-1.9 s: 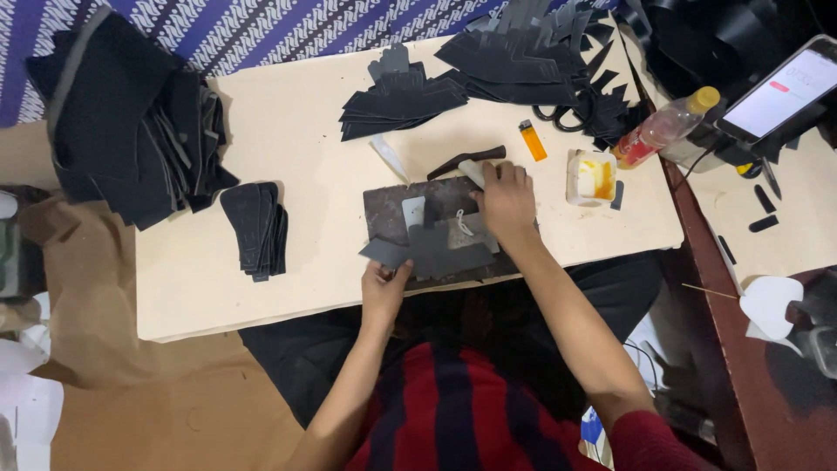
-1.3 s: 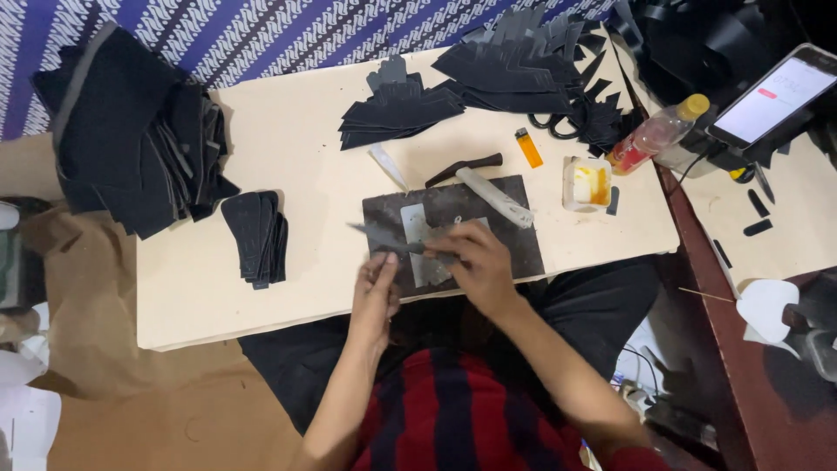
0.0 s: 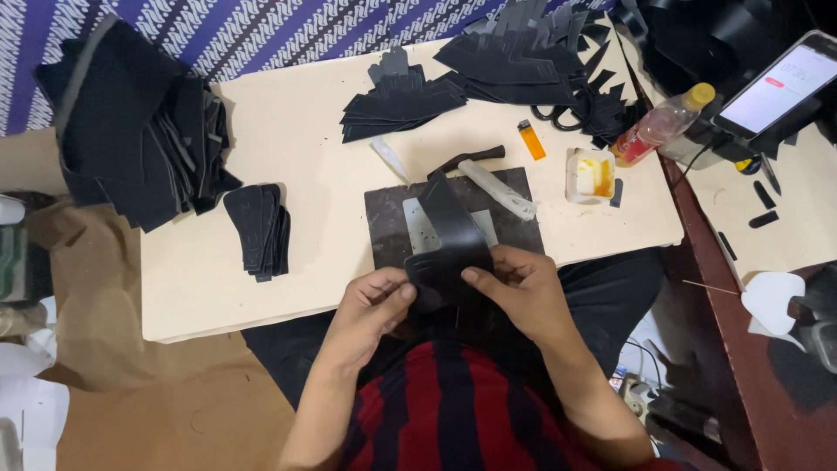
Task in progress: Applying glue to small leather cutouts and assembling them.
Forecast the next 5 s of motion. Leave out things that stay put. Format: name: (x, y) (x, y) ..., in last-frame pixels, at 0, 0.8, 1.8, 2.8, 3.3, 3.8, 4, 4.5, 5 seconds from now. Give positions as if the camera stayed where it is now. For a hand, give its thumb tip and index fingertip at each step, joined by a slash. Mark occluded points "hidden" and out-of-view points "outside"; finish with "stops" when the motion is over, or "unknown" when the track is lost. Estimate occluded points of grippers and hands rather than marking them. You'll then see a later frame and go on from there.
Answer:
black winged leather cutout: (455, 255) (457, 270) (456, 260) (454, 251) (440, 230) (438, 233) (438, 234) (438, 226) (436, 225)
left hand: (413, 286)/(419, 287) (413, 279)/(416, 292) (418, 279)/(424, 294) (427, 271)/(423, 274) (417, 232)/(411, 237) (415, 238)/(402, 243) (419, 237)/(404, 245) (420, 235)/(406, 243) (362, 212)/(379, 211)
right hand: (472, 274)/(475, 269) (457, 279)/(466, 282) (466, 277)/(470, 280) (442, 268)/(459, 249) (449, 225)/(471, 188) (444, 239)/(439, 229) (444, 239)/(439, 229) (450, 245)/(431, 231) (451, 245)/(430, 231)

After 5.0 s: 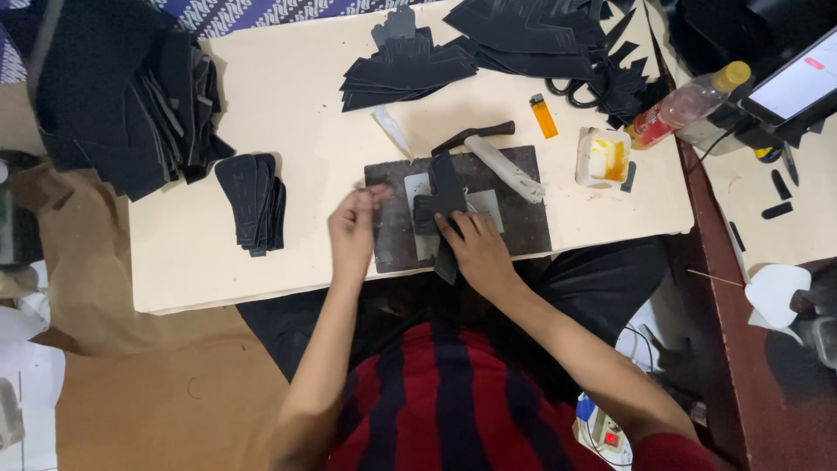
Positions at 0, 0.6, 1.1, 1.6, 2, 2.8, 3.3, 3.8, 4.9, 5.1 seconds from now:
hammer with white handle: (493, 158) (493, 158) (493, 158) (492, 156) (490, 156) (462, 233) (495, 151) (488, 151) stops
black winged leather cutout: (442, 209) (446, 206) (446, 207) (450, 214) (449, 213) (445, 224) (447, 218) (439, 214) (440, 245) (447, 267)
small metal punch: (362, 191) (403, 210) (408, 210) (417, 211) (427, 213) (424, 211) (361, 198) (387, 221) hidden hidden
left hand: (365, 193)/(383, 193) (412, 209)/(421, 205) (419, 210)/(421, 209) (432, 210)/(428, 214) (441, 209)/(433, 219) (438, 218)/(435, 224) (366, 199)/(381, 205) (423, 227)/(397, 223) (425, 268)/(433, 256) (433, 259)/(431, 256)
right hand: (456, 232)/(435, 215) (455, 233)/(439, 218) (454, 231)/(444, 221) (488, 172)/(500, 144) (486, 170)/(502, 153) (459, 254)/(478, 236) (490, 161)/(511, 152) (451, 184)/(470, 165) (476, 224)/(483, 206) (465, 226)/(459, 212)

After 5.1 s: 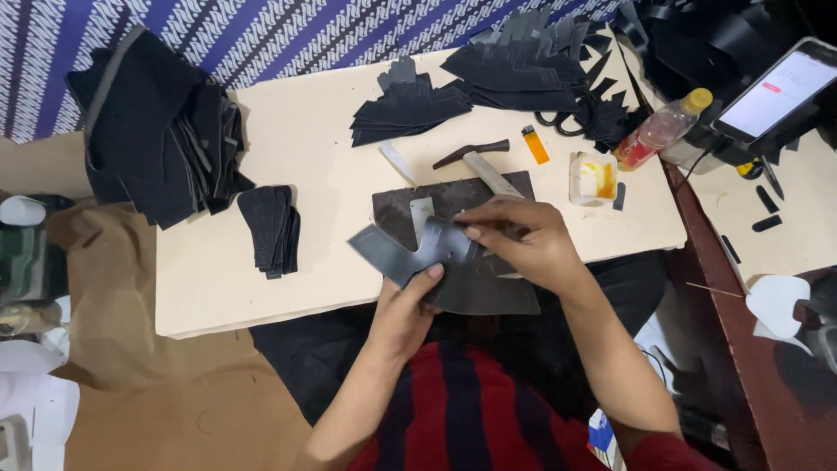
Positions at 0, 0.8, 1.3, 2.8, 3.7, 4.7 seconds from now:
black winged leather cutout: (451, 266) (447, 262) (453, 263) (447, 262) (429, 241) (447, 238)
left hand: (439, 263)/(437, 261) (464, 278)/(451, 271) (449, 266)/(435, 246) (440, 261)/(432, 266) (429, 236)/(411, 224) (452, 233)/(431, 229)
right hand: (467, 231)/(462, 219) (468, 240)/(472, 225) (457, 230)/(456, 218) (446, 228)/(446, 218) (488, 192)/(515, 167) (453, 231)/(468, 224)

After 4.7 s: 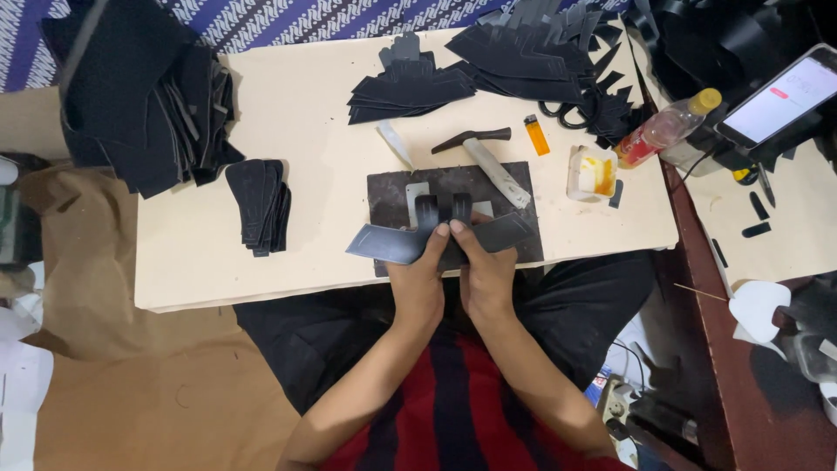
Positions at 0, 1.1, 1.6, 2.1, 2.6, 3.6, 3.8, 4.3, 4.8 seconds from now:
black winged leather cutout: (443, 229) (442, 230) (440, 230) (439, 231) (439, 230) (449, 231) (448, 232) (432, 218) (427, 115)
small metal punch: hidden hidden hidden hidden hidden (334, 244) (334, 244) (390, 227) hidden
left hand: (448, 223)/(426, 218) (445, 222)/(427, 223) (437, 225)/(421, 225) (432, 227)/(413, 218) (442, 226)/(421, 229) (350, 224)/(349, 219) (370, 221)/(358, 212) (423, 229)/(408, 219) (356, 214)/(356, 203)
right hand: (450, 221)/(465, 215) (444, 221)/(460, 215) (445, 222)/(460, 215) (447, 229)/(452, 224) (445, 229)/(456, 219) (461, 221)/(479, 212) (453, 225)/(475, 216) (448, 224)/(455, 215) (423, 127)/(435, 123)

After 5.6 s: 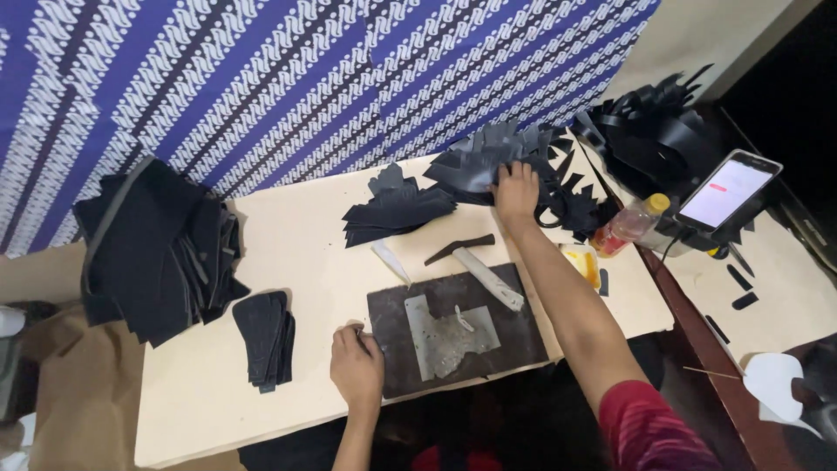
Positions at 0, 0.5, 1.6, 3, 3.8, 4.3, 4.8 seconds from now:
black winged leather cutout: (399, 209) (444, 226) (434, 382) (429, 335) stops
left hand: (364, 339)/(360, 328) (353, 342)/(363, 334) (418, 370)/(434, 352) (470, 396)/(467, 415) (449, 368)/(427, 339) (452, 366)/(427, 330) (450, 368)/(427, 330)
right hand: (493, 185)/(503, 167) (463, 251)/(466, 233) (461, 355)/(449, 347) (417, 312)/(419, 306) (422, 310)/(424, 309) (422, 312)/(423, 310) (430, 299)/(426, 294)

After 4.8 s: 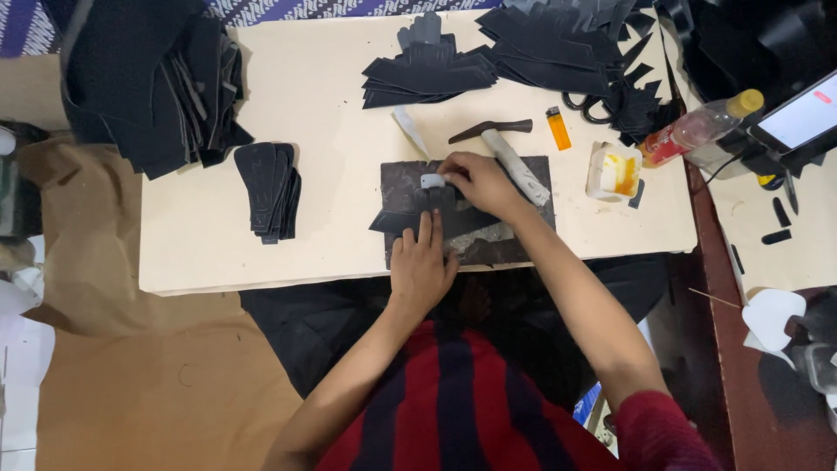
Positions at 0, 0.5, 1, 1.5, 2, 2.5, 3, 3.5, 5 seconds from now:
left hand: (454, 254)/(436, 213) (453, 255)/(434, 217) (453, 254)/(434, 221) (456, 251)/(435, 208) (455, 253)/(437, 210) (457, 256)/(438, 214) (406, 223)/(419, 210) (431, 197)/(431, 198) (424, 197)/(431, 203)
right hand: (446, 180)/(442, 174) (451, 201)/(438, 200) (455, 195)/(439, 196) (457, 193)/(442, 197) (455, 202)/(438, 195) (451, 214)/(445, 208) (450, 223)/(437, 206) (453, 227)/(439, 209) (456, 233)/(439, 214)

